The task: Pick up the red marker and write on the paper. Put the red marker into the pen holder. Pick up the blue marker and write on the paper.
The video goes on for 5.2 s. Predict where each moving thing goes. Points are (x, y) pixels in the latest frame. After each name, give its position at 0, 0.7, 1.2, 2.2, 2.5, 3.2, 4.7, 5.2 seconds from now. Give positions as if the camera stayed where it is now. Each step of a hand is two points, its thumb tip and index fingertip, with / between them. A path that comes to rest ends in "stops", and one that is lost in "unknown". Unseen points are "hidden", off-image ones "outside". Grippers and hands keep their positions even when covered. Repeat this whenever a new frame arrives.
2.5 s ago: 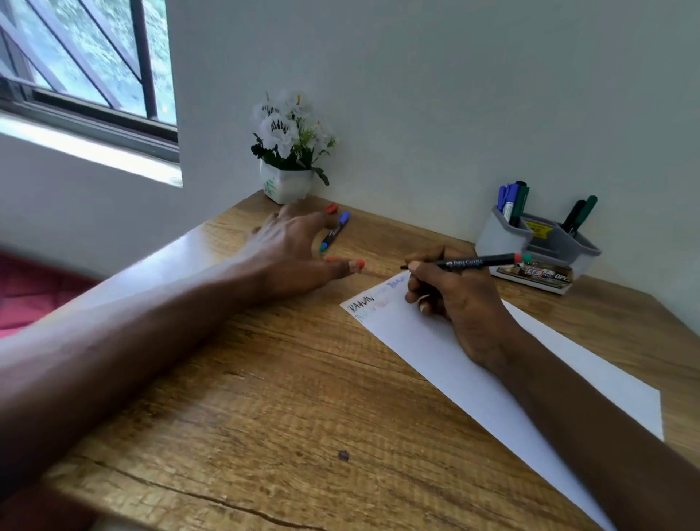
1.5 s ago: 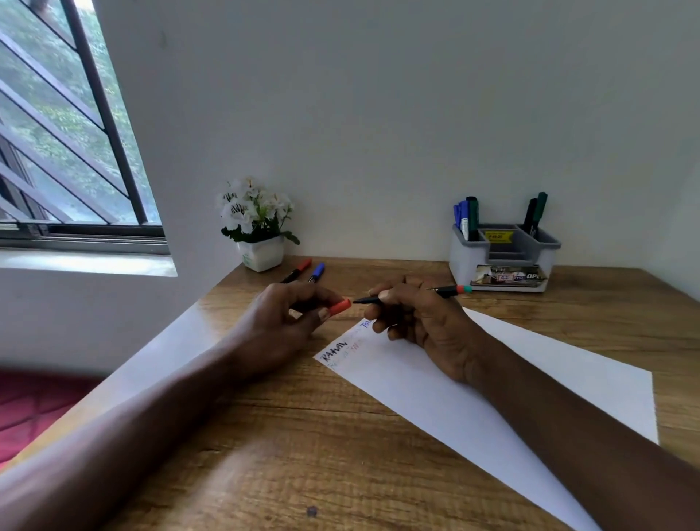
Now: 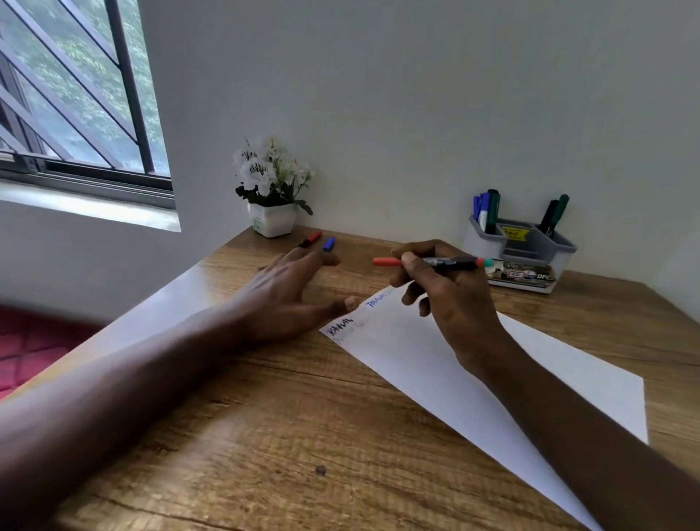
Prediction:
red marker: (440, 263) (433, 257) (559, 184) (553, 216) (551, 223) stops
red marker cap: (386, 262) (435, 218) (590, 140) (559, 206) (552, 221) stops
blue marker: (327, 247) (327, 247) (327, 247) (327, 247) (327, 247) (360, 188) (406, 279) (443, 236)
blue marker cap: (329, 243) (329, 243) (329, 243) (329, 243) (329, 243) (378, 153) (343, 288) (341, 286)
left hand: (357, 298)/(341, 260) (358, 308)/(332, 269) (354, 309)/(336, 269) (360, 312)/(335, 269) (363, 313)/(336, 267) (362, 309)/(333, 264) (334, 284)/(343, 274) (353, 303)/(332, 261)
right hand: (407, 253)/(397, 255) (432, 258)/(430, 223) (572, 170)/(607, 117) (504, 199)/(494, 180) (356, 238)/(355, 239) (371, 158)/(370, 174) (403, 282)/(385, 245) (429, 267)/(400, 245)

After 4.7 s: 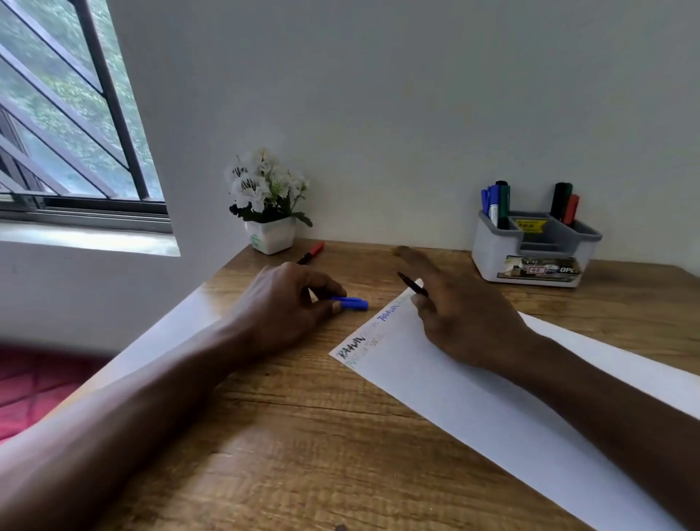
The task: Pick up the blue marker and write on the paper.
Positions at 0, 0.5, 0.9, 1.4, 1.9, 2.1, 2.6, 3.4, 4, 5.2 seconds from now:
blue marker: (418, 288) (454, 239) (466, 289) (434, 285) (433, 285) (429, 287) (432, 284) (436, 282) (441, 280) (450, 275)
left hand: (340, 301)/(348, 288) (362, 320)/(336, 274) (364, 320)/(336, 294) (365, 318)/(337, 286) (367, 330)/(338, 283) (368, 329)/(339, 290) (366, 330)/(336, 283) (364, 331)/(337, 285) (362, 331)/(338, 285) (363, 319)/(351, 272)
right hand: (414, 291)/(391, 253) (441, 274)/(407, 252) (410, 279)/(393, 294) (397, 314)/(403, 320) (392, 314)/(407, 321) (392, 316)/(401, 323) (394, 313)/(406, 321) (397, 309)/(412, 319) (398, 305)/(414, 315) (402, 296)/(408, 302)

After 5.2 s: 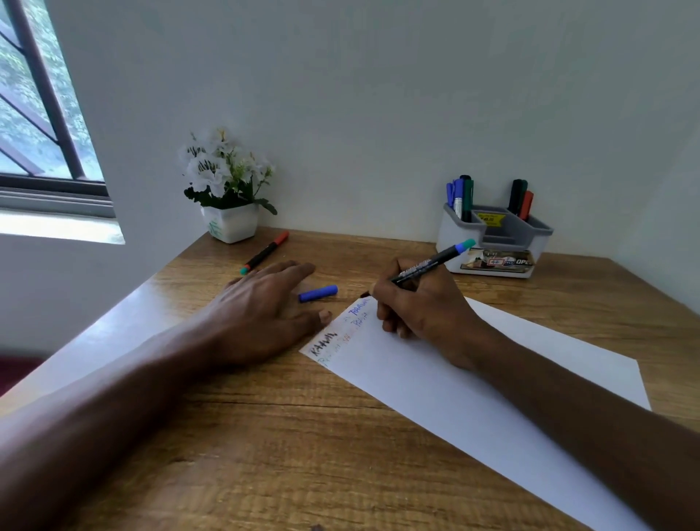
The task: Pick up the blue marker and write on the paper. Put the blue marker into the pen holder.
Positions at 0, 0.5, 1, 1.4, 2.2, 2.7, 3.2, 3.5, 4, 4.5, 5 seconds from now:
blue marker: (422, 267) (427, 279) (422, 278) (402, 282) (400, 263) (400, 260) (474, 232) (530, 224) (561, 173) (529, 208) (529, 205)
blue marker cap: (317, 293) (316, 284) (319, 288) (335, 296) (338, 274) (342, 276) (468, 194) (545, 181) (579, 143) (530, 203) (530, 202)
left hand: (334, 312)/(320, 263) (303, 283)/(320, 271) (303, 289)/(329, 279) (317, 293)/(340, 283) (316, 279)/(325, 266) (330, 276)/(337, 268) (331, 300)/(329, 264) (344, 319)/(347, 288) stops
right hand: (372, 288)/(379, 293) (381, 275)/(359, 282) (381, 278)/(374, 283) (373, 285)/(365, 286) (366, 261)/(359, 272) (359, 257)/(361, 267) (469, 213)/(455, 195) (529, 214)/(527, 188) (555, 177)/(588, 122) (533, 218)/(535, 185) (394, 209)/(381, 203)

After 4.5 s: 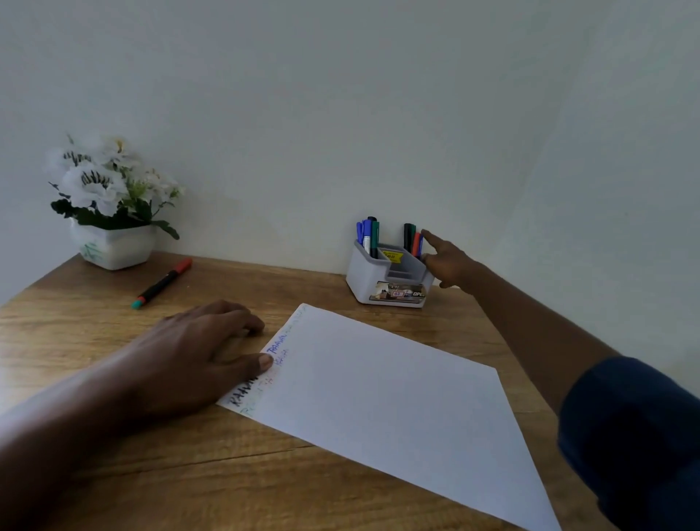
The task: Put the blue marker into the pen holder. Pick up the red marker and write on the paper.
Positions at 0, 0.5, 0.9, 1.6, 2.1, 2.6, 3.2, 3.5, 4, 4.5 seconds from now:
red marker: (162, 284) (162, 284) (162, 284) (270, 239) (317, 300) (315, 303) (338, 288) (335, 303) (318, 341) (327, 308)
red marker cap: (183, 266) (183, 266) (183, 267) (228, 293) (273, 318) (287, 322) (239, 304) (245, 326) (236, 335) (236, 335)
white paper sheet: (392, 400) (392, 400) (392, 400) (392, 400) (392, 400) (392, 400) (392, 400) (392, 400) (381, 413) (378, 411)
left hand: (276, 357)/(273, 324) (269, 352)/(270, 322) (268, 351)/(275, 313) (269, 349)/(272, 313) (273, 331)/(290, 308) (280, 329)/(309, 309) (237, 319)/(244, 302) (235, 329)/(237, 320) (248, 342)/(210, 298) (249, 345)/(211, 304)
right hand: (424, 256)/(424, 230) (314, 243)/(302, 236) (179, 272)/(153, 268) (266, 261)/(267, 251) (306, 283)/(299, 301) (309, 281)/(286, 312) (328, 272)/(304, 286) (301, 293)/(286, 307) (288, 372)/(282, 331) (282, 331)/(278, 332)

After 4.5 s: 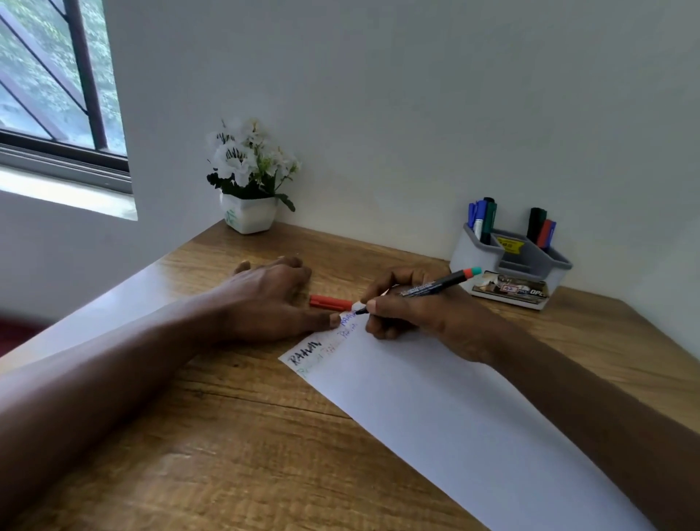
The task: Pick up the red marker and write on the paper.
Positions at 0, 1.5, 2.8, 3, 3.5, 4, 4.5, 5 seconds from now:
red marker: (421, 290) (419, 288) (420, 285) (419, 284) (421, 281) (421, 281) (436, 281) (443, 286)
red marker cap: (330, 303) (330, 303) (330, 303) (330, 303) (330, 303) (330, 303) (330, 303) (328, 283)
left hand: (340, 313)/(313, 272) (340, 314)/(314, 269) (342, 317)/(315, 269) (338, 315)/(313, 271) (342, 315)/(315, 271) (341, 314)/(317, 273) (330, 304)/(343, 280) (325, 291)/(337, 279)
right hand: (372, 306)/(368, 306) (373, 307)/(387, 314) (371, 301)/(385, 310) (372, 300)/(389, 309) (372, 298)/(387, 307) (373, 297)/(388, 306) (385, 287)/(377, 283) (396, 279)/(388, 280)

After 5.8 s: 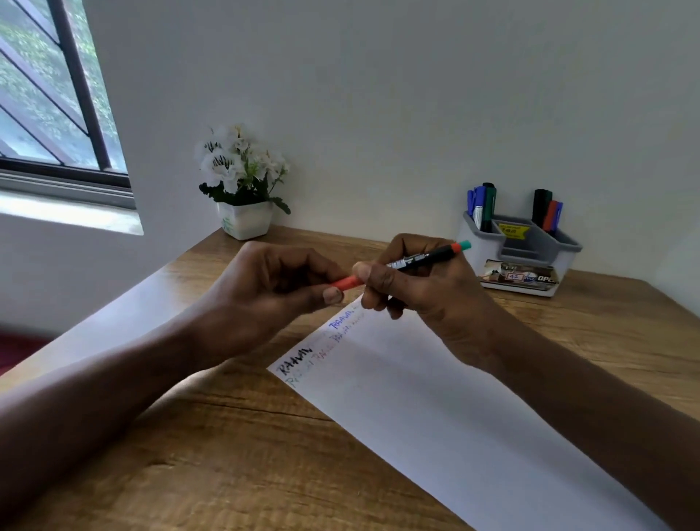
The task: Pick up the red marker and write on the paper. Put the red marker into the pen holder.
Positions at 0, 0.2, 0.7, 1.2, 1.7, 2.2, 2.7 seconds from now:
red marker: (405, 264) (402, 262) (465, 213) (577, 183) (563, 214) stops
red marker cap: (348, 282) (348, 281) (416, 204) (595, 141) (566, 210) stops
white paper sheet: (465, 416) (465, 416) (465, 416) (465, 416) (465, 416) (465, 417) (442, 424)
left hand: (333, 297)/(345, 286) (333, 298)/(345, 286) (344, 309)/(352, 270) (347, 318)/(358, 294) (347, 319)/(358, 294) (345, 289)/(350, 296) (351, 337)/(339, 283)
right hand: (361, 269)/(377, 279) (362, 264)/(373, 277) (458, 193)/(425, 205) (581, 181)/(570, 158) (553, 227)/(560, 199) (441, 375)/(424, 309) (415, 355)/(444, 314)

